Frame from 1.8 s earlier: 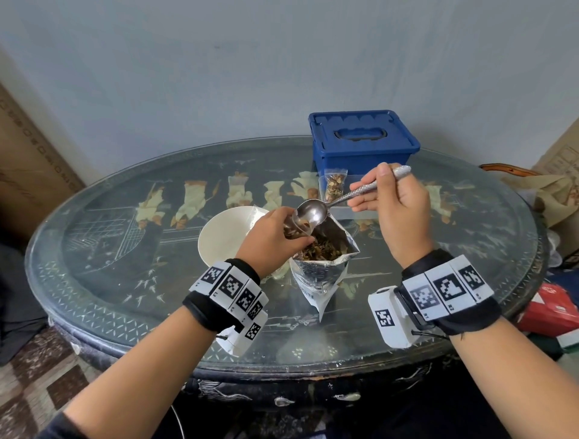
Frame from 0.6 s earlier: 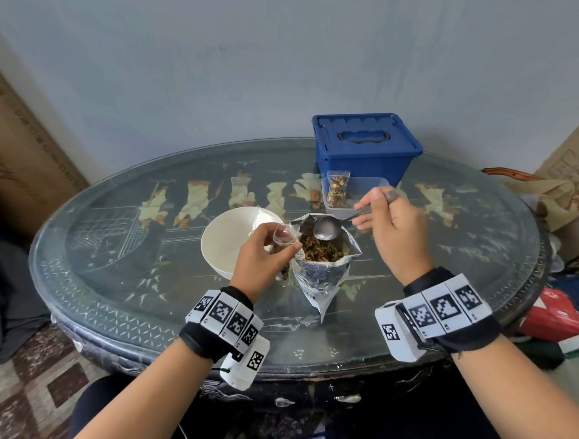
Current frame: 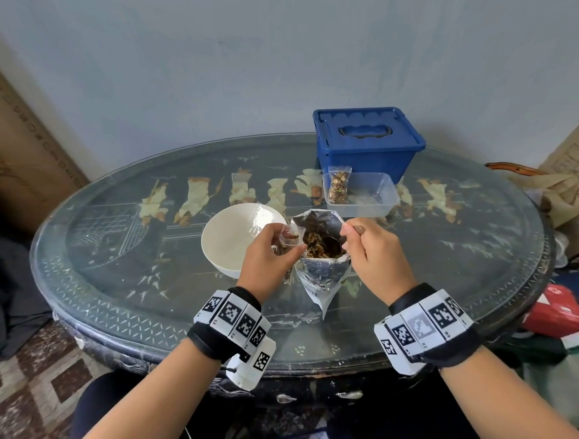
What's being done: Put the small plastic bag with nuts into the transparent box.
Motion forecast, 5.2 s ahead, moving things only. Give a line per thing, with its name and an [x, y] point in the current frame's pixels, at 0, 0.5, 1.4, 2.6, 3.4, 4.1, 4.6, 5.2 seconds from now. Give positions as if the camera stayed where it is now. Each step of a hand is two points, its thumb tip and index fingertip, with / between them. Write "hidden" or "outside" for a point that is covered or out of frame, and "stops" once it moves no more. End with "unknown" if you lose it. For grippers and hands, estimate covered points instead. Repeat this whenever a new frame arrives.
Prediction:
metal spoon: [338, 239] [353, 231] [355, 200] [357, 217] [351, 248] stops
small clear zip bag of nuts: [289, 247] [288, 246] [300, 232] [289, 238] [285, 206] [294, 162] [373, 101] [345, 157]
left hand: [303, 242]/[288, 227] [302, 243]/[287, 226] [317, 238]/[305, 212] [304, 239]/[291, 225] [303, 201]/[287, 188] [286, 144]/[295, 152] [344, 85]/[345, 89] [337, 157]/[332, 161]
right hand: [348, 226]/[343, 233] [386, 206]/[367, 220] [391, 163]/[372, 185] [384, 189]/[375, 198] [354, 220]/[356, 222] [311, 173]/[299, 155] [377, 79]/[365, 76] [352, 159]/[350, 164]

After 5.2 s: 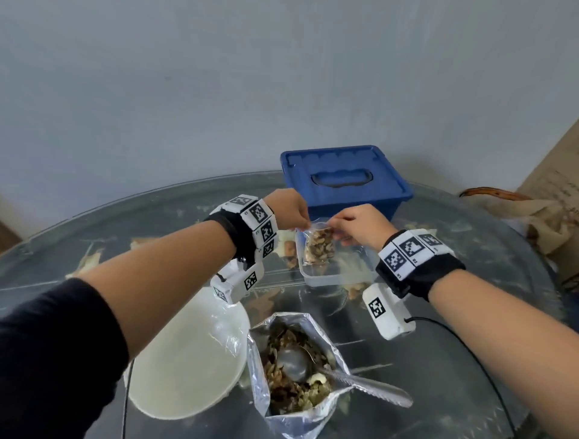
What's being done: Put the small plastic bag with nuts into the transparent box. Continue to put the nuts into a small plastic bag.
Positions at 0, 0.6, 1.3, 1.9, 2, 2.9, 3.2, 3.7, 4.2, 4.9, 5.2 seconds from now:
small clear zip bag of nuts: [318, 244] [313, 247] [312, 292] stops
small clear zip bag: [226, 330] [226, 330] [226, 330] [226, 330] [226, 330] [195, 306] [186, 342] [185, 405] outside outside outside
left hand: [310, 220]/[305, 224] [301, 233]/[299, 233] [222, 292]/[217, 295] [215, 312]/[216, 280] [216, 307]/[206, 275] [199, 263]/[202, 271] [181, 274]/[187, 274] [184, 306]/[183, 321] outside/[258, 338] outside/[253, 393] outside/[268, 392]
right hand: [329, 221]/[327, 226] [325, 233]/[325, 231] [346, 301]/[342, 291] [332, 338]/[334, 306] [332, 338]/[334, 304] [340, 332]/[340, 314] [399, 269]/[385, 261] [258, 328]/[255, 346] [259, 384]/[274, 403] outside outside/[256, 422]

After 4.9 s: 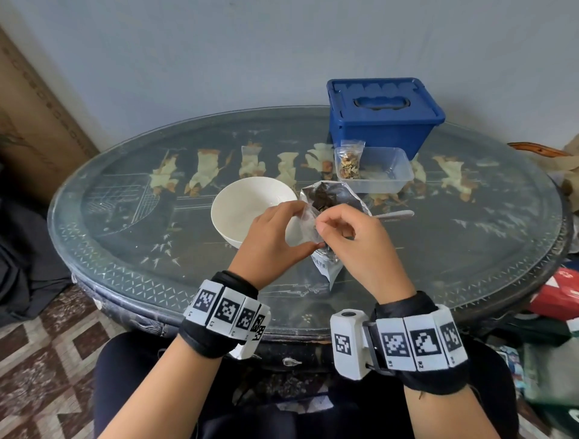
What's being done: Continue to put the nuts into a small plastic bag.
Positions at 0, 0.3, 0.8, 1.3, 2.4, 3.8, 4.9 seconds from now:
metal spoon: [380, 216] [380, 216] [380, 216] [361, 205] [347, 206] [380, 184] [380, 172]
small clear zip bag: [306, 226] [308, 231] [297, 221] [294, 219] [298, 218] [302, 202] [331, 199]
left hand: [323, 243]/[308, 210] [326, 246]/[318, 210] [319, 232]/[303, 210] [312, 227]/[295, 203] [316, 226]/[298, 202] [316, 210]/[302, 184] [345, 212]/[332, 184]
right hand: [321, 224]/[313, 226] [312, 224]/[310, 218] [353, 187]/[349, 187] [377, 191]/[374, 189] [356, 200]/[348, 205] [432, 156]/[414, 166] [408, 143]/[395, 155]

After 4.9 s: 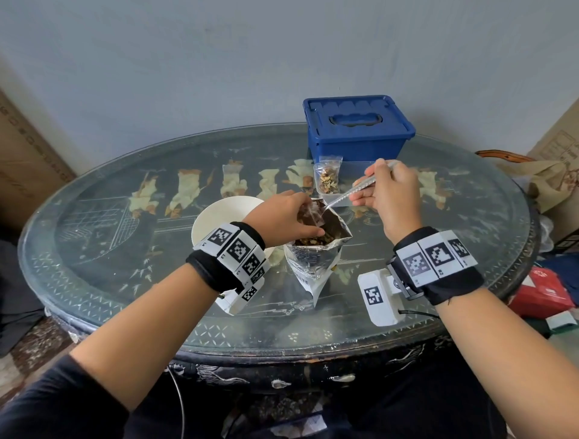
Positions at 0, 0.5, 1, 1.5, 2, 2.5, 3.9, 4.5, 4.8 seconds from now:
metal spoon: [348, 194] [334, 181] [337, 162] [323, 216] [324, 229] [333, 226] [353, 217] [363, 201] [359, 200]
small clear zip bag: [310, 215] [306, 212] [284, 219] [279, 237] [280, 240] [282, 241] [278, 236] [295, 220] [303, 219]
left hand: [324, 229]/[310, 201] [318, 225]/[305, 194] [300, 222]/[282, 199] [295, 237]/[275, 214] [296, 237]/[276, 217] [297, 237]/[278, 217] [297, 236]/[280, 212] [307, 232]/[296, 210] [312, 234]/[300, 212]
right hand: [378, 160]/[367, 173] [355, 143]/[344, 161] [367, 112]/[356, 128] [332, 200]/[327, 207] [333, 210]/[329, 221] [351, 195]/[341, 209] [395, 186]/[382, 194] [412, 165]/[397, 177] [403, 165]/[388, 177]

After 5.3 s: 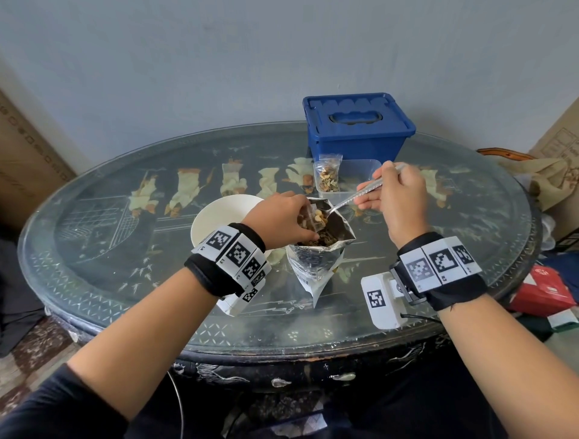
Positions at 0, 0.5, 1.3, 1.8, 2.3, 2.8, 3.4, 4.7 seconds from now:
metal spoon: [352, 197] [333, 182] [339, 196] [329, 224] [339, 222] [351, 217] [364, 194] [335, 167]
small clear zip bag: [310, 219] [301, 215] [278, 236] [276, 241] [277, 240] [275, 236] [294, 221] [282, 226]
left hand: [321, 233]/[306, 208] [315, 221]/[300, 197] [298, 234]/[278, 217] [295, 234]/[276, 218] [294, 235]/[276, 218] [295, 234]/[276, 214] [308, 228]/[296, 205] [299, 226]/[282, 208]
right hand: [387, 164]/[374, 177] [353, 145]/[344, 161] [362, 162]/[351, 176] [338, 205]/[331, 214] [362, 192]/[351, 206] [390, 190]/[378, 199] [415, 159]/[400, 170] [367, 120]/[353, 134]

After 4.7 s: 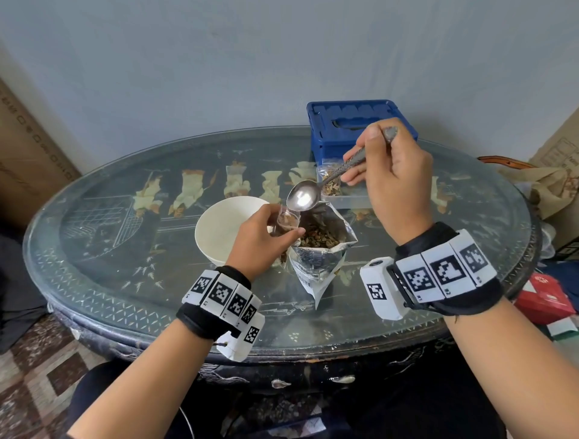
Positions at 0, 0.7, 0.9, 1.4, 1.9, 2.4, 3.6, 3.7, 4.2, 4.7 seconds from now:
metal spoon: [340, 170] [356, 185] [344, 206] [333, 225] [334, 229] [352, 220] [359, 176] [361, 174] [358, 190] [371, 176]
small clear zip bag: [286, 227] [278, 238] [279, 240] [280, 242] [280, 242] [280, 238] [306, 213] [305, 213] [302, 217] [293, 221]
left hand: [302, 228]/[286, 209] [290, 233]/[279, 220] [292, 237]/[278, 223] [294, 237]/[279, 222] [295, 237]/[280, 221] [295, 236]/[279, 217] [314, 222]/[301, 196] [314, 222]/[300, 198] [316, 225]/[302, 199] [309, 225]/[294, 204]
right hand: [372, 125]/[357, 139] [397, 149]/[384, 161] [367, 179]/[356, 190] [341, 209]/[337, 215] [342, 205]/[336, 218] [391, 191]/[380, 201] [402, 136]/[387, 149] [405, 135]/[390, 148] [405, 149]/[391, 164] [422, 137]/[406, 151]

